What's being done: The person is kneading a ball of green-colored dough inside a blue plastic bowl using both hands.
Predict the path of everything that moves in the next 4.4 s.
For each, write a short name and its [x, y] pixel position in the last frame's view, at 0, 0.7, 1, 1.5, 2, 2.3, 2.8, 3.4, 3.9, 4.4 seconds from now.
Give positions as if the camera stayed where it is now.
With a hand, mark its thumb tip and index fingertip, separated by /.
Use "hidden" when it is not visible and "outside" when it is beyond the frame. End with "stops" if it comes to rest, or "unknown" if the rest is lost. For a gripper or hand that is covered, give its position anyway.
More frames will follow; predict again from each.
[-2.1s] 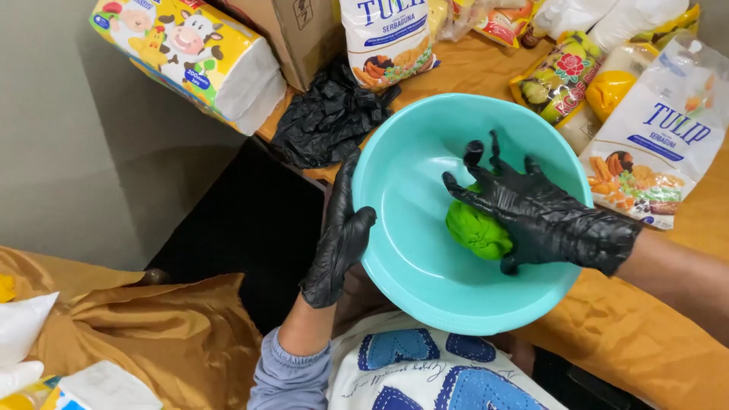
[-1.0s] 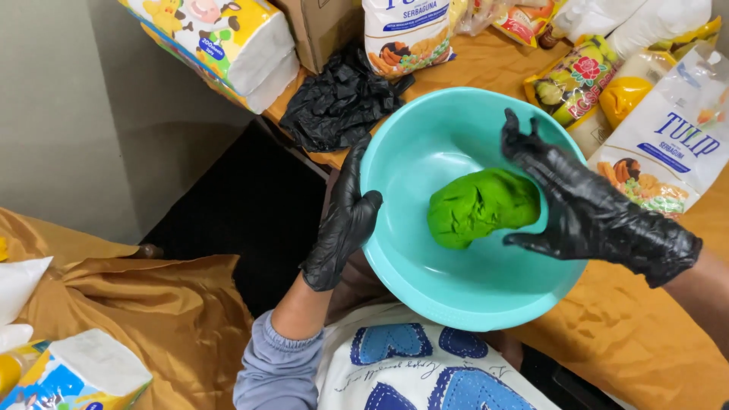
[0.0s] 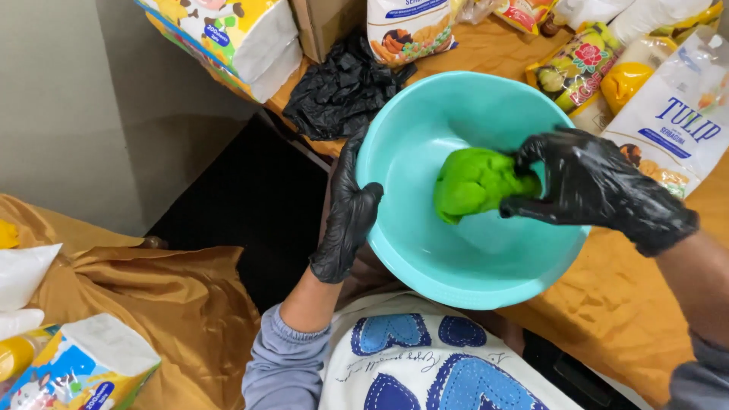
green dough ball: [483, 183] [456, 200] [426, 186] [486, 167] [433, 158] [471, 144] [475, 198] [443, 152] [494, 197] [439, 176]
right hand: [500, 213]/[511, 159] [445, 171]/[414, 174] [409, 214]/[402, 163] [519, 223]/[474, 118] [427, 190]/[431, 124] [462, 159]/[470, 116] [500, 245]/[448, 170] [418, 162]/[431, 121] [515, 255]/[484, 150] [410, 187]/[405, 156]

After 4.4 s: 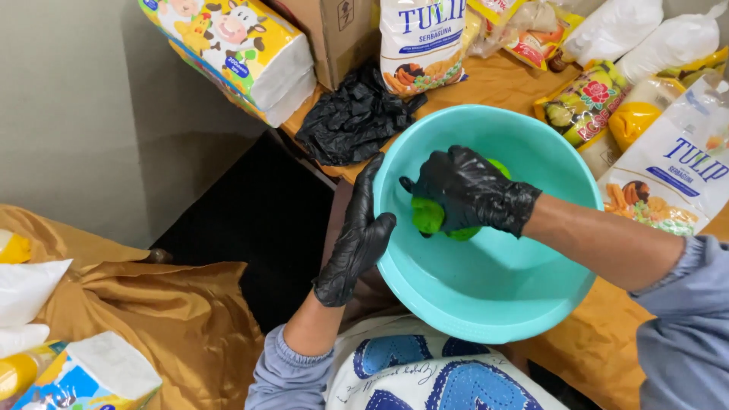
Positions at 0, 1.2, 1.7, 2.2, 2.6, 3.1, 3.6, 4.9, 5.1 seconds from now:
green dough ball: [449, 208] [433, 230] [478, 207] [483, 197] [469, 194] [471, 204] [478, 204] [470, 193] [469, 201]
left hand: [386, 212]/[378, 150] [386, 209]/[378, 151] [390, 201]/[383, 147] [489, 191]/[488, 165] [472, 190]/[461, 177] [447, 163]/[434, 173] [475, 227]/[442, 209] [444, 220]/[433, 172] [440, 215]/[432, 173]
right hand: [419, 218]/[415, 186] [438, 276]/[409, 191] [482, 267]/[468, 186] [480, 191]/[482, 165] [492, 185]/[503, 160] [492, 181]/[492, 169] [507, 205]/[514, 180] [490, 188]/[493, 164] [479, 198]/[484, 161]

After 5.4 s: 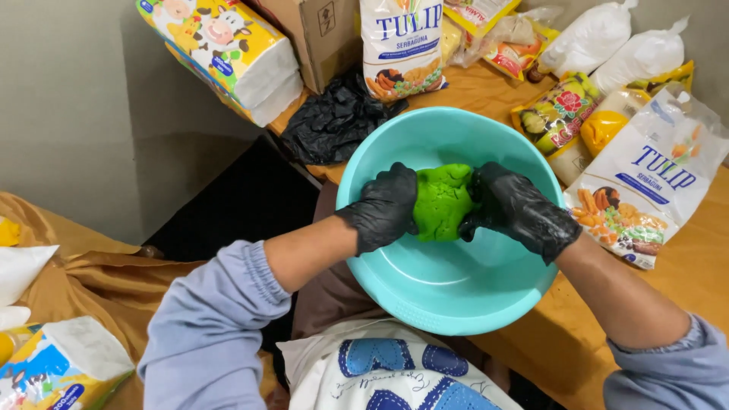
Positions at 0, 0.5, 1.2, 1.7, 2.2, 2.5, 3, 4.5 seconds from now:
green dough ball: [443, 202] [447, 223] [440, 211] [448, 209] [444, 205] [443, 208] [440, 209] [444, 197]
left hand: [419, 222]/[401, 186] [455, 215]/[456, 172] [427, 179]/[414, 174] [427, 234]/[420, 223] [427, 203]/[419, 178] [439, 247]/[424, 166] [429, 185]/[415, 180] [444, 209]/[423, 192]
right hand: [450, 207]/[457, 155] [455, 227]/[454, 180] [463, 189]/[463, 172] [469, 234]/[465, 200] [467, 212]/[476, 208] [449, 208]/[465, 192] [470, 184]/[469, 179] [458, 226]/[468, 185]

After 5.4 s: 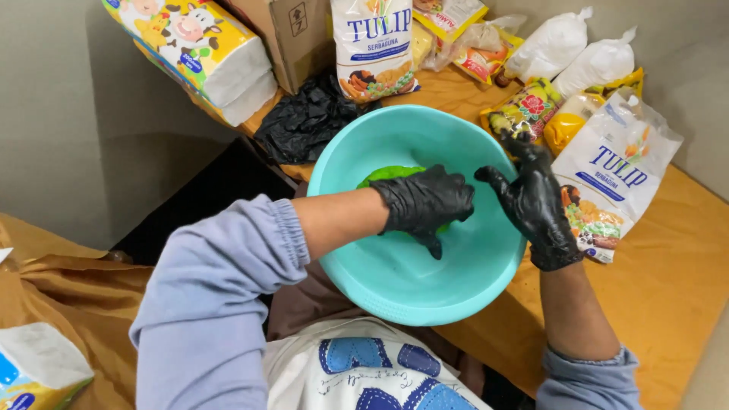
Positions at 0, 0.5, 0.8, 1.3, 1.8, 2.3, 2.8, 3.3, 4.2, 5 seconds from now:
green dough ball: [399, 188] [403, 186] [410, 194] [390, 225] [428, 173] [427, 235] [447, 211] [439, 186] [440, 254] [446, 224]
left hand: [453, 247]/[464, 207] [477, 198]/[465, 192] [456, 171]/[463, 120] [383, 222]/[408, 213] [454, 176]/[437, 140] [448, 223]/[437, 179] [479, 209]/[454, 170] [456, 191]/[437, 145] [460, 256]/[465, 229] [453, 230]/[444, 190]
right hand: [476, 165]/[502, 138] [493, 168]/[495, 161] [491, 163]/[494, 159] [497, 173]/[498, 171] [498, 167]/[504, 160] [486, 169]/[490, 154] [491, 172]/[494, 162] [493, 170]/[497, 161] [495, 171]/[494, 159] [487, 172]/[487, 165]

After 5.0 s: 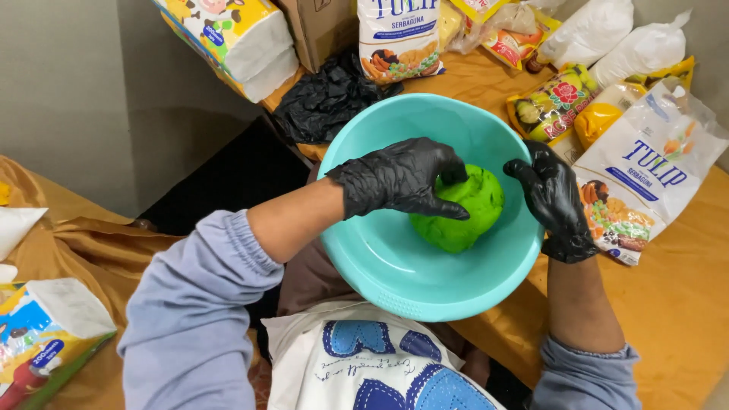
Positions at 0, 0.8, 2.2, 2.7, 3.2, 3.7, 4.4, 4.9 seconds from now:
green dough ball: [459, 208] [457, 177] [385, 219] [472, 201] [467, 192] [434, 168] [416, 233] [412, 184]
turquoise plastic bowl: [431, 206] [428, 207] [445, 215] [444, 231] [447, 229] [448, 222] [437, 209] [438, 207]
left hand: [466, 215]/[460, 174] [490, 159]/[481, 137] [352, 177]/[353, 126] [357, 194]/[358, 140] [357, 197]/[357, 139] [355, 200]/[349, 143] [347, 202]/[336, 138] [349, 200]/[338, 139]
right hand: [507, 157]/[507, 151] [511, 153]/[518, 138] [371, 241]/[367, 175] [476, 225]/[485, 161] [454, 197]/[446, 175] [456, 123]/[439, 131] [402, 266]/[392, 219] [410, 187]/[430, 159]

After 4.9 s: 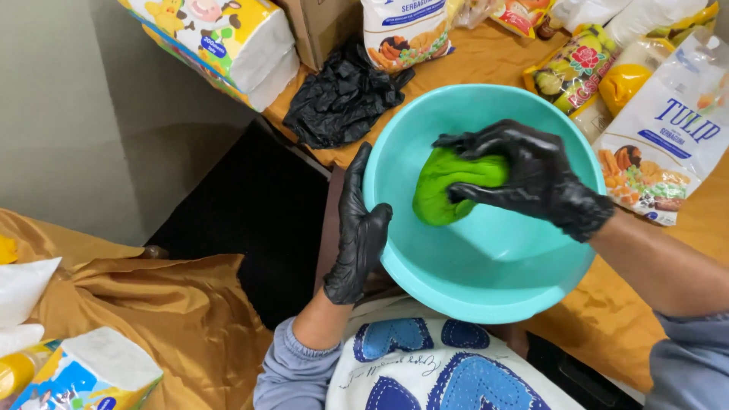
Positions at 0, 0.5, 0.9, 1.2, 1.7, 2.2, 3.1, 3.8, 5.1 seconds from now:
green dough ball: [456, 184] [473, 163] [451, 170] [439, 230] [515, 180] [476, 171] [478, 181] [479, 168] [502, 169]
left hand: [386, 209]/[365, 147] [392, 203]/[370, 144] [393, 195]/[371, 137] [389, 190]/[365, 136] [397, 195]/[369, 142] [393, 193]/[377, 131] [389, 195]/[374, 131] [383, 185]/[371, 124] [380, 188]/[369, 128]
right hand: [453, 188]/[472, 157] [476, 221]/[457, 138] [407, 185]/[408, 143] [410, 251]/[394, 206] [537, 185]/[536, 114] [440, 194]/[432, 140] [478, 224]/[466, 141] [466, 179]/[488, 135] [484, 167]/[499, 144]

